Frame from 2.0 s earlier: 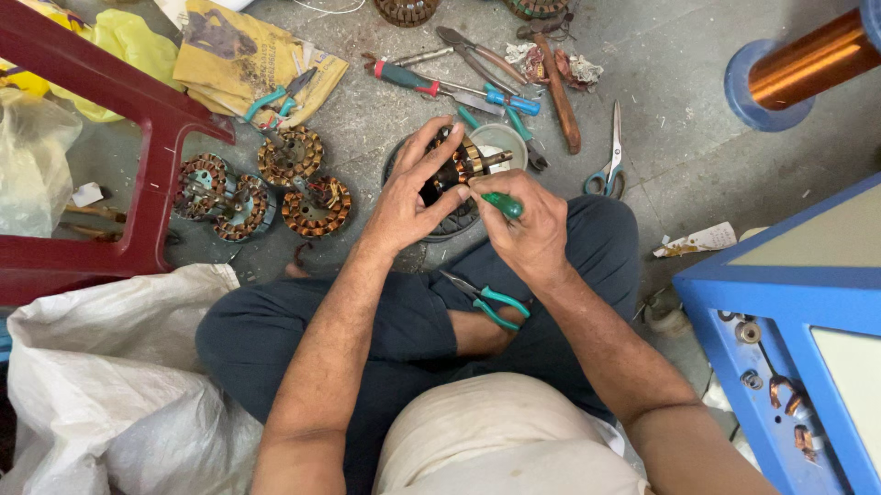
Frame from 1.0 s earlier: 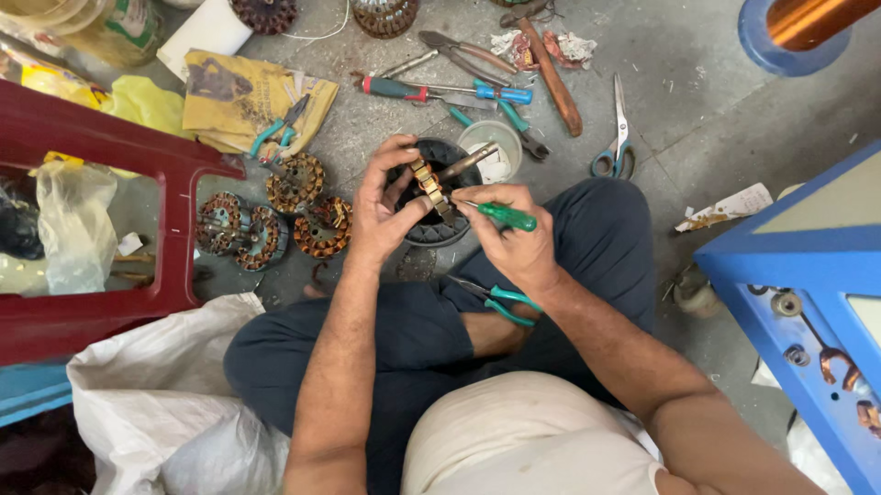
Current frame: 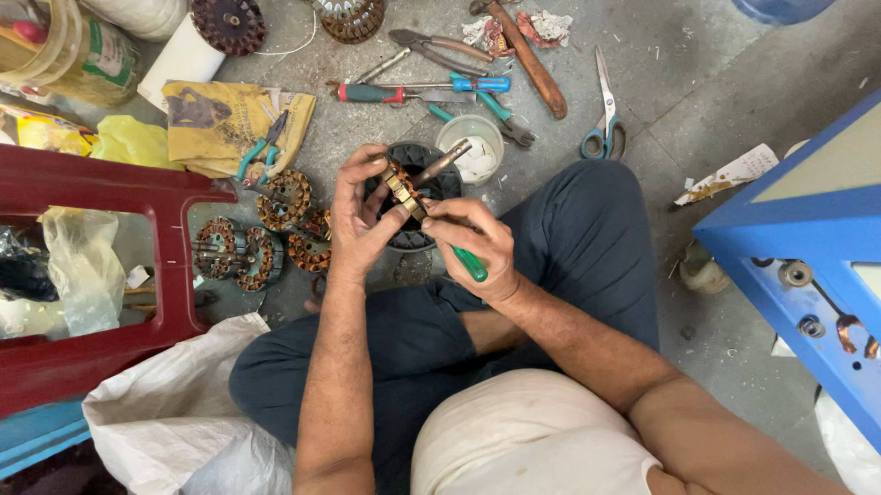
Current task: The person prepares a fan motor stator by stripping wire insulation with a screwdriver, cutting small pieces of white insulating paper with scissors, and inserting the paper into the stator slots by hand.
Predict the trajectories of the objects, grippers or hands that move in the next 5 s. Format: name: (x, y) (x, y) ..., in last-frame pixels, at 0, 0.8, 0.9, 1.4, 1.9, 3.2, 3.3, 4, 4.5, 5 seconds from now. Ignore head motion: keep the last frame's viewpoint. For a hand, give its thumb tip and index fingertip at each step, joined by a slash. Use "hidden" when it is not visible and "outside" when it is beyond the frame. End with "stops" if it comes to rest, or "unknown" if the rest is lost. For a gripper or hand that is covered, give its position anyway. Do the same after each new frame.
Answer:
green-handled screwdriver: (457, 253) (475, 257) (481, 253) (482, 246) (480, 249) (462, 178) (463, 178) (452, 146) (433, 158) (440, 161)
left hand: (405, 212)/(383, 169) (399, 213)/(375, 170) (397, 215)/(375, 171) (398, 216)/(375, 172) (395, 215)/(373, 172) (395, 212)/(376, 171) (396, 211)/(377, 169) (430, 224)/(391, 199) (431, 216)/(399, 198) (431, 219)/(401, 203)
right hand: (428, 227)/(426, 222) (431, 237)/(421, 227) (434, 232)/(421, 220) (429, 231)/(427, 218) (428, 232)/(422, 222) (421, 199)/(415, 194) (421, 199)/(415, 194) (421, 186)/(421, 166) (414, 189)/(411, 177) (419, 189)/(419, 180)

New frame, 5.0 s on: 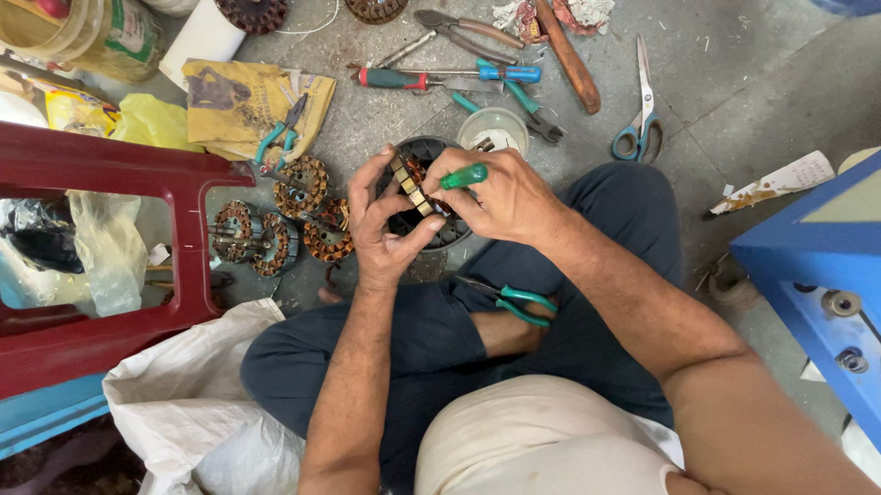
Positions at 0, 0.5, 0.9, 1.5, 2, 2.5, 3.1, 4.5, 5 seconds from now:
copper-wound motor stator with steel shaft: (413, 187) (427, 189) (427, 188) (417, 197) (422, 207) (458, 163) (465, 147) (270, 257) (270, 257)
green-handled screwdriver: (454, 180) (452, 143) (451, 136) (443, 168) (535, 78) (560, 117) stops
small piece of white insulating paper: hidden hidden hidden hidden hidden hidden hidden (505, 122) (454, 246)
left hand: (447, 220)/(416, 201) (445, 218)/(416, 199) (448, 219)/(416, 199) (443, 219)/(416, 201) (439, 215)/(409, 196) (453, 231)/(391, 170) (439, 238)/(386, 170) (414, 239)/(397, 217) (453, 250)/(447, 237)
right hand: (435, 190)/(435, 181) (431, 179)/(432, 147) (434, 177)/(432, 144) (430, 188)/(435, 171) (540, 123)/(547, 98) (507, 144)/(503, 134) (483, 164)/(484, 168) (513, 139)/(512, 114) (514, 203)/(508, 171)

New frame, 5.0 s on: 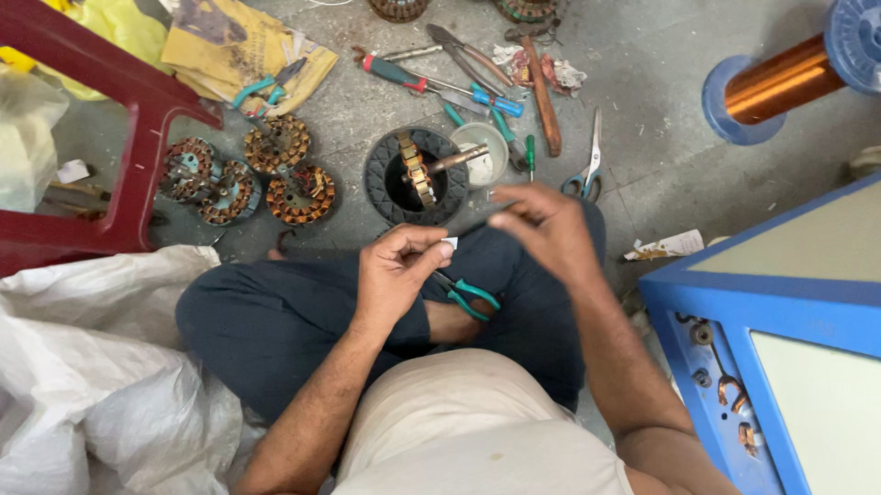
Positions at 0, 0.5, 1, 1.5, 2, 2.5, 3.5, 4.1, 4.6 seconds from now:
blue-handled scissors: (593, 164) (614, 171) (618, 147) (500, 246) (502, 245) (517, 237) (509, 264) (615, 186) (646, 178)
small piece of white insulating paper: (450, 243) (437, 221) (447, 199) (475, 176) (477, 173) (480, 172) (481, 170) (462, 184) (459, 235)
left hand: (448, 247)/(445, 234) (435, 231)/(431, 213) (444, 207)/(440, 192) (473, 177)/(471, 167) (477, 175)/(475, 168) (480, 173)/(481, 158) (478, 172)/(479, 162) (455, 189)/(456, 167) (454, 241)/(449, 224)
right hand: (502, 224)/(504, 195) (600, 196)/(613, 190) (611, 167)/(627, 144) (497, 303)/(500, 235) (495, 299)/(502, 234) (503, 287)/(513, 226) (499, 300)/(508, 234) (593, 168)/(620, 147) (579, 167)/(585, 153)

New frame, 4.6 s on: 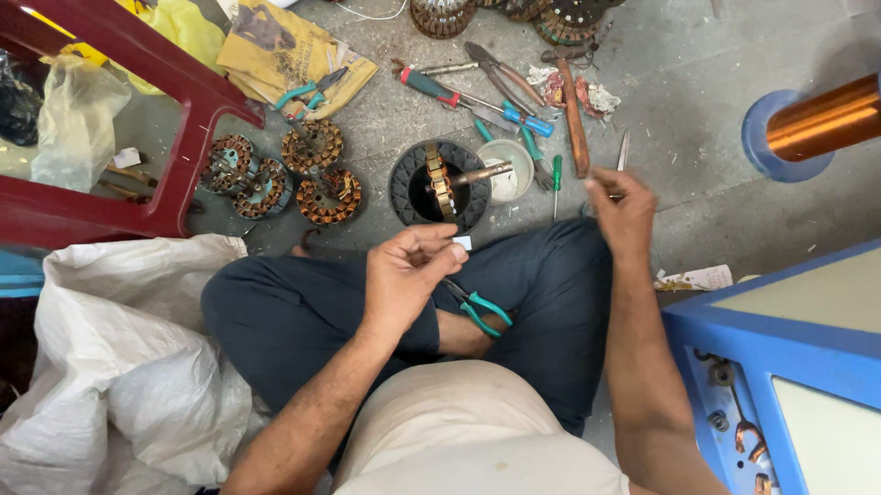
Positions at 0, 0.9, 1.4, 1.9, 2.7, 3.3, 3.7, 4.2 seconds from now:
copper-wound motor stator with steel shaft: (440, 180) (440, 180) (440, 180) (440, 180) (440, 180) (440, 180) (487, 197) (489, 201)
small piece of white insulating paper: (463, 243) (474, 265) (478, 267) (479, 258) (478, 264) (482, 241) (477, 198) (467, 203)
left hand: (457, 249)/(454, 231) (467, 271)/(470, 260) (474, 275)/(474, 264) (475, 267)/(476, 258) (472, 270)/(472, 260) (474, 258)/(476, 242) (447, 198)/(461, 160) (447, 206)/(452, 173)
right hand: (588, 186)/(594, 172) (485, 270)/(485, 259) (489, 272)/(489, 261) (486, 267)/(483, 245) (490, 273)/(486, 257) (489, 248)/(482, 230) (486, 205)/(482, 189) (475, 208)/(467, 194)

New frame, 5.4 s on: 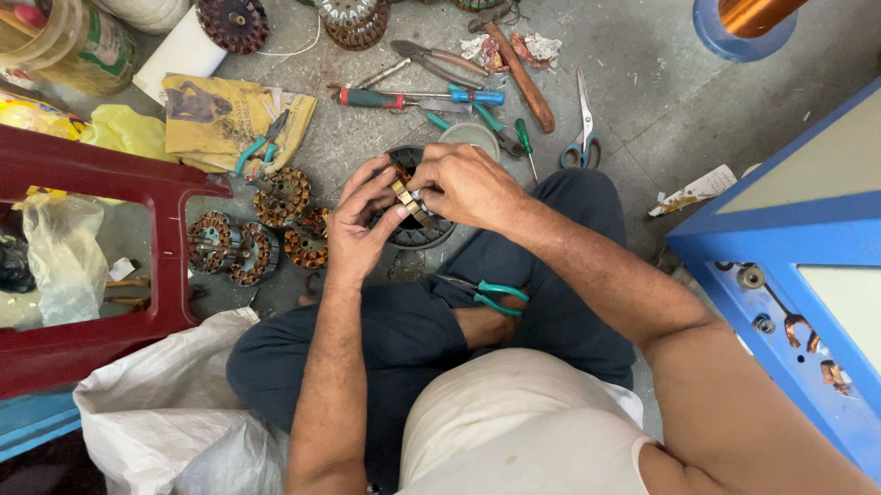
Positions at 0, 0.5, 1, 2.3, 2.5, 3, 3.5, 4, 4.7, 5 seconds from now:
copper-wound motor stator with steel shaft: (409, 198) (407, 198) (408, 199) (394, 190) (391, 194) (391, 195) (376, 197) (376, 195) (377, 201) (383, 200)
green-handled screwdriver: (527, 146) (527, 146) (527, 146) (527, 146) (529, 144) (533, 141) (535, 139) (540, 133) (475, 204) (450, 218)
left hand: (408, 210)/(393, 171) (408, 209)/(393, 170) (409, 209)/(393, 169) (398, 199)/(393, 192) (399, 195)/(391, 191) (394, 205)/(389, 193) (392, 223)/(375, 165) (437, 233)/(384, 156) (429, 233)/(393, 166) (423, 221)/(401, 165)
right hand: (425, 196)/(414, 187) (426, 201)/(414, 194) (422, 201)/(416, 188) (414, 191)/(415, 178) (415, 191)/(410, 171) (445, 182)/(440, 170) (535, 167)/(543, 152) (547, 155)/(559, 118) (455, 213)/(472, 190) (434, 215)/(442, 202)

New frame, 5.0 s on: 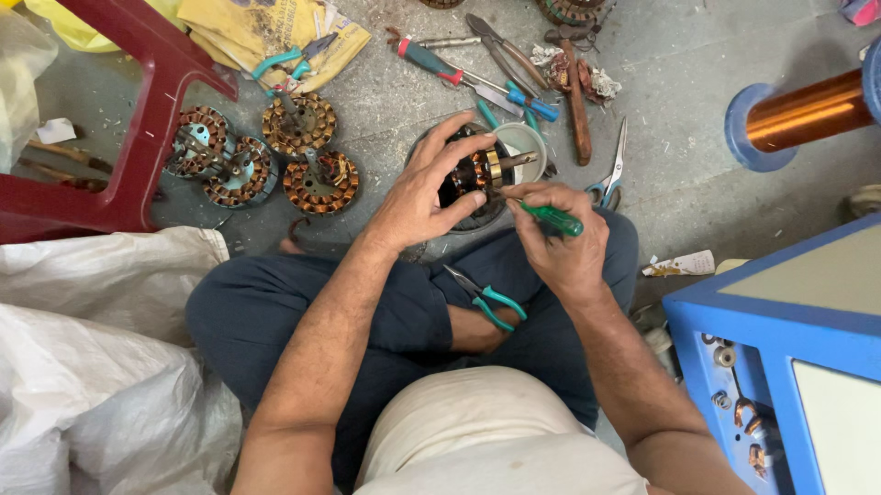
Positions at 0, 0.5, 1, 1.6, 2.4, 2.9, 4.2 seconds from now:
green-handled screwdriver: (540, 213) (510, 202) (556, 197) (568, 213) (553, 239) (562, 216) (569, 206)
left hand: (482, 204)/(489, 141) (481, 202)/(489, 141) (470, 198)/(478, 144) (463, 201)/(464, 149) (462, 200)/(466, 148) (462, 199)/(466, 147) (473, 201)/(471, 142)
right hand: (510, 203)/(536, 195) (489, 197)/(504, 184) (520, 194)/(548, 178) (512, 203)/(546, 195) (494, 211)/(520, 215) (499, 202)/(516, 201) (524, 186)/(547, 188)

